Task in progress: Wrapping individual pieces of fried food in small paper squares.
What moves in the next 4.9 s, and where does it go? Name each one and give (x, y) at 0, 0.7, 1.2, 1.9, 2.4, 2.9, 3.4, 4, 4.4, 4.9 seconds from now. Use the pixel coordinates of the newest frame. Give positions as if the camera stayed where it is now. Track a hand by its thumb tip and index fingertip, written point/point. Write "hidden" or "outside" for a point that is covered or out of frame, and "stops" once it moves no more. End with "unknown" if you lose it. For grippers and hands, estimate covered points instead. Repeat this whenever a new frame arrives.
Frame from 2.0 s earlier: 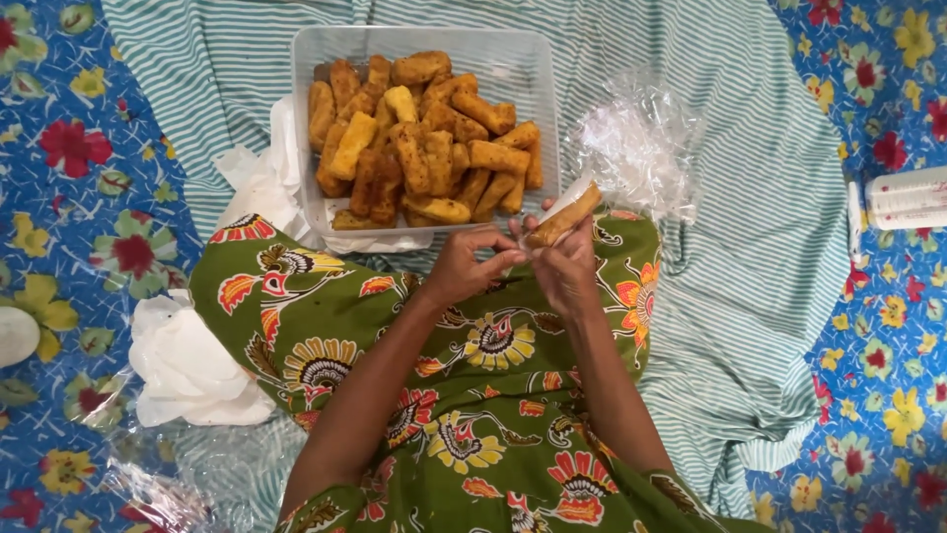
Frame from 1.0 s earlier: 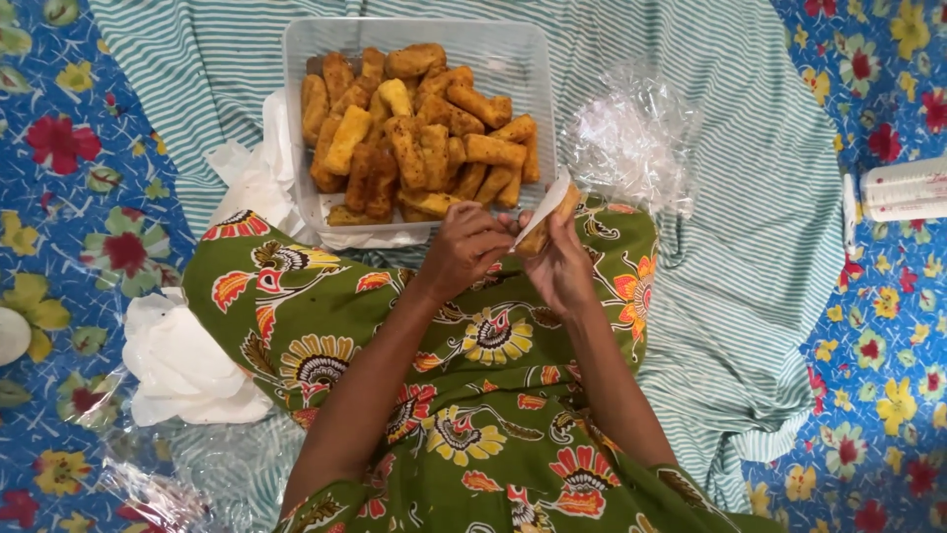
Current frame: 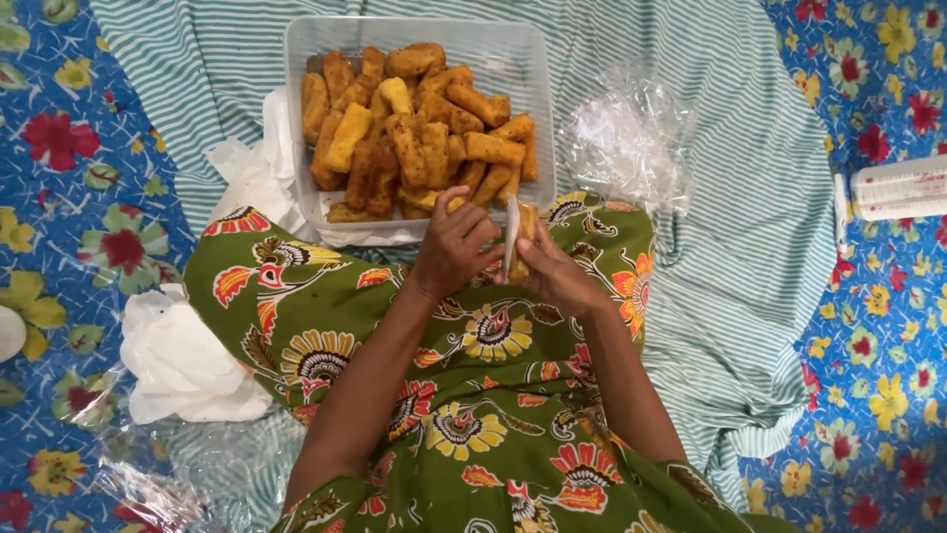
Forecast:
left hand: (508, 229)/(491, 239) (499, 221)/(504, 202) (501, 221)/(507, 216) (485, 226)/(513, 228) (484, 226)/(512, 227) (485, 221)/(507, 218) (488, 214)/(501, 217) (494, 219)/(498, 220) (504, 230)/(508, 226) (495, 220)/(500, 213)
right hand: (521, 241)/(515, 208) (517, 294)/(514, 235) (512, 292)/(508, 233) (510, 295)/(504, 235) (509, 295)/(503, 237) (513, 294)/(505, 232) stops

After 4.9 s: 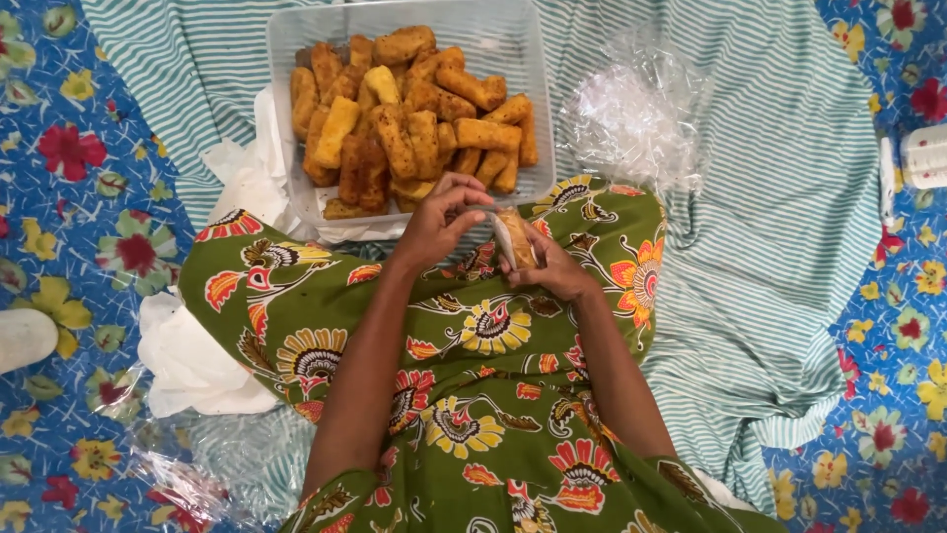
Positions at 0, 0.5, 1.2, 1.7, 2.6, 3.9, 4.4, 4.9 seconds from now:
left hand: (481, 210)/(487, 204) (480, 205)/(485, 207) (495, 213)/(494, 196) (508, 225)/(498, 184) (489, 211)/(492, 171) (485, 205)/(488, 203) (485, 208)/(493, 203) (472, 199)/(479, 193)
right hand: (508, 281)/(500, 220) (508, 281)/(496, 222) (503, 279)/(502, 215) (500, 278)/(504, 209) (500, 272)/(507, 202) (511, 274)/(498, 212) stops

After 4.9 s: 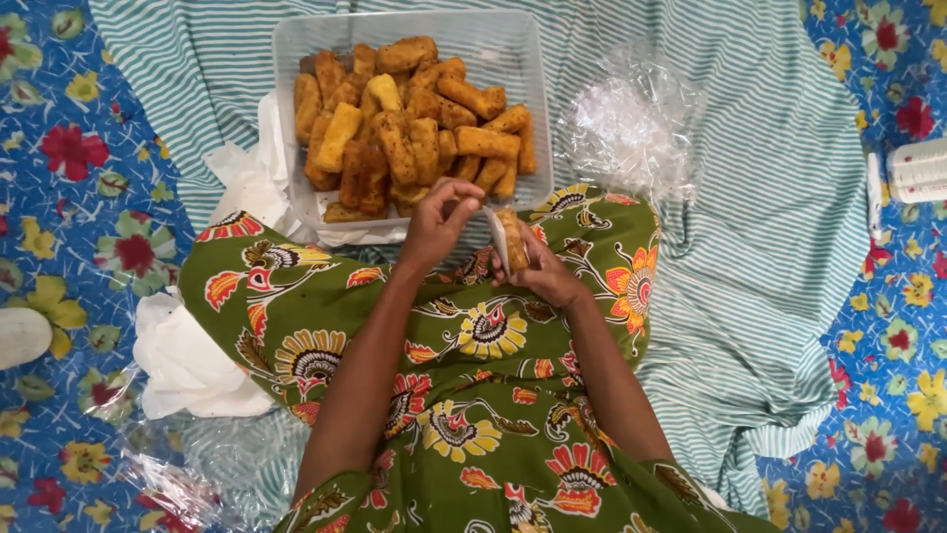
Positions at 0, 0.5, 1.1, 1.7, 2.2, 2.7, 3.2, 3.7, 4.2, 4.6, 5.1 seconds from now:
fried roll in paper and clear plastic wrapper: (509, 240) (509, 246) (510, 244) (498, 234) (445, 129) outside outside outside outside stops
left hand: (472, 203)/(479, 197) (477, 211)/(485, 207) (480, 211)/(487, 208) (473, 200)/(479, 196) (354, 81)/(352, 72) (329, 67)/(327, 60) (330, 60)/(331, 54) (336, 65)/(333, 52) (335, 66)/(333, 55) (334, 63)/(332, 56) (319, 53)/(312, 54)
right hand: (509, 278)/(500, 215) (509, 279)/(502, 216) (512, 275)/(504, 213) (508, 243)/(495, 201) (467, 156)/(475, 112) outside outside outside outside (393, 3)/outside (449, 27)/outside

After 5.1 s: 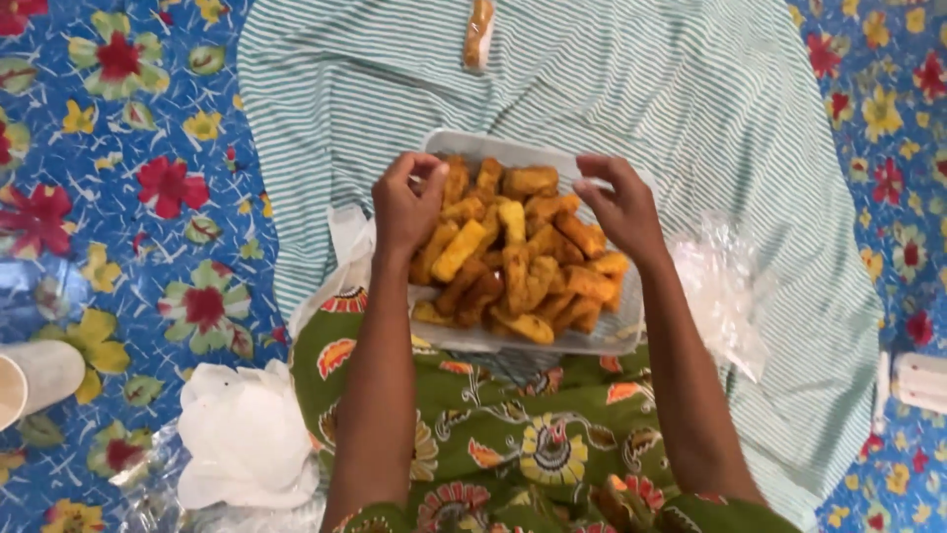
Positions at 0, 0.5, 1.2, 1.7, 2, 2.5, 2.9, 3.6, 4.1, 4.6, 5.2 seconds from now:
white oval paper piece: hidden hidden hidden hidden (330, 213) (324, 210) (331, 187) (546, 296) (579, 335) (555, 350) (552, 353)
left hand: (443, 170)/(436, 168) (432, 208)/(429, 193) (327, 228)/(312, 211) (307, 219)/(292, 212) (308, 229)/(298, 218) (292, 214)/(289, 211) (305, 194)/(292, 193) (514, 297)/(500, 281) (556, 353)/(545, 333) (549, 350)/(545, 340) (548, 356)/(545, 344)
right hand: (571, 185)/(579, 162) (602, 367)/(607, 352) (601, 375)/(603, 357) (601, 374)/(603, 357) (600, 374)/(601, 357) (598, 377)/(599, 359) (596, 374)/(597, 356) (541, 364)/(565, 317) (597, 329)/(584, 311) (588, 337)/(572, 324) (580, 345)/(562, 332)

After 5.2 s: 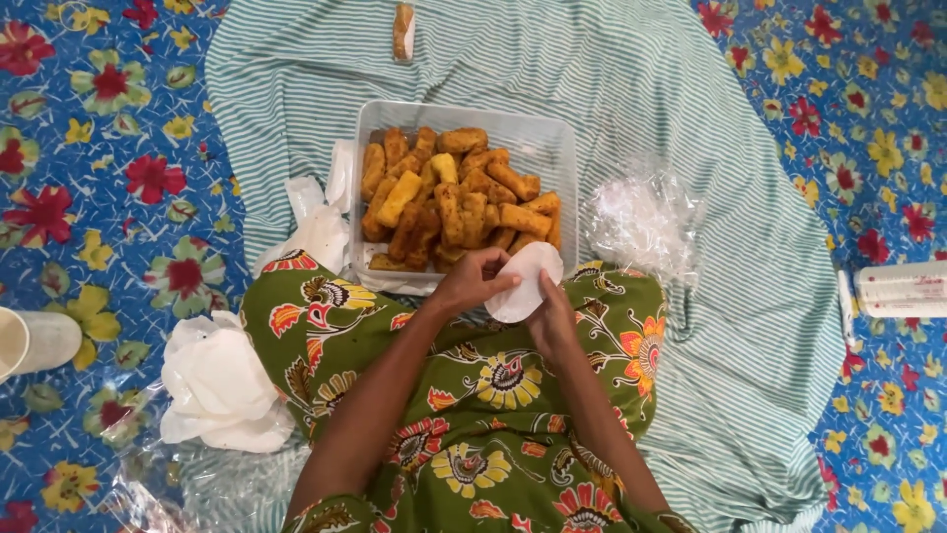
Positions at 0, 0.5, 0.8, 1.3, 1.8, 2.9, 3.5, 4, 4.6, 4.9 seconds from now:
white oval paper piece: (524, 281) (566, 277) (575, 272) (572, 269) (563, 268) (450, 225) (455, 223) (458, 223) (459, 227) (461, 230)
left hand: (517, 280)/(515, 271) (508, 272)/(504, 264) (477, 236)/(471, 228) (402, 195)/(401, 189) (445, 211)/(447, 209) (404, 196)/(448, 190) (412, 198)/(450, 189) (418, 195)/(455, 192) (420, 201)/(446, 196) (423, 205)/(441, 199)
right hand: (548, 271)/(533, 266) (592, 265)/(571, 257) (598, 261)/(576, 253) (602, 261)/(574, 246) (584, 257)/(564, 247) (533, 222)/(535, 201) (516, 234)/(508, 201) (517, 234)/(507, 204) (523, 235)/(512, 204) (527, 227)/(530, 195)

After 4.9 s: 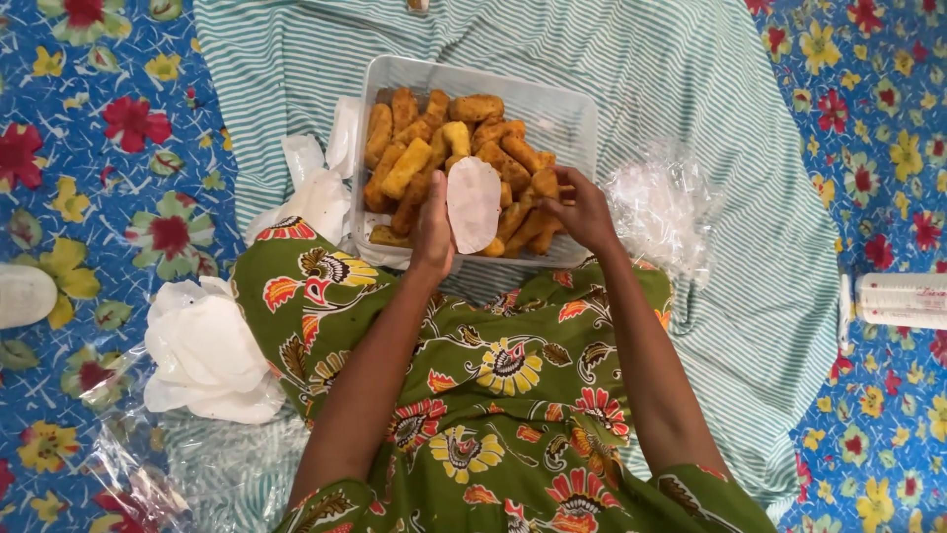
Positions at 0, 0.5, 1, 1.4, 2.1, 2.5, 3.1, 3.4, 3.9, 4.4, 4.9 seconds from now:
white oval paper piece: (473, 204) (479, 216) (480, 217) (480, 220) (518, 228) (516, 239) (530, 240) (526, 242) (529, 252) stops
golden fried roll: (545, 187) (500, 225) (495, 221) (492, 223) (502, 240) (500, 248) (512, 243) (509, 241) (513, 249) stops
left hand: (437, 173)/(453, 168) (458, 184)/(471, 177) (468, 185)/(471, 178) (467, 187)/(473, 183) (491, 192)/(514, 211) (506, 207)/(522, 221) (520, 262)/(514, 227) (514, 275)/(515, 226) (516, 278)/(517, 234) (517, 270)/(520, 232) (516, 269)/(519, 232)
right hand: (540, 206)/(547, 172) (492, 226)/(509, 183) (490, 215)/(508, 188) (492, 213)/(512, 185) (520, 243)/(517, 224) (518, 259)/(515, 232) (525, 258)/(530, 228) (526, 256)/(532, 226) (529, 262)/(532, 229) stops

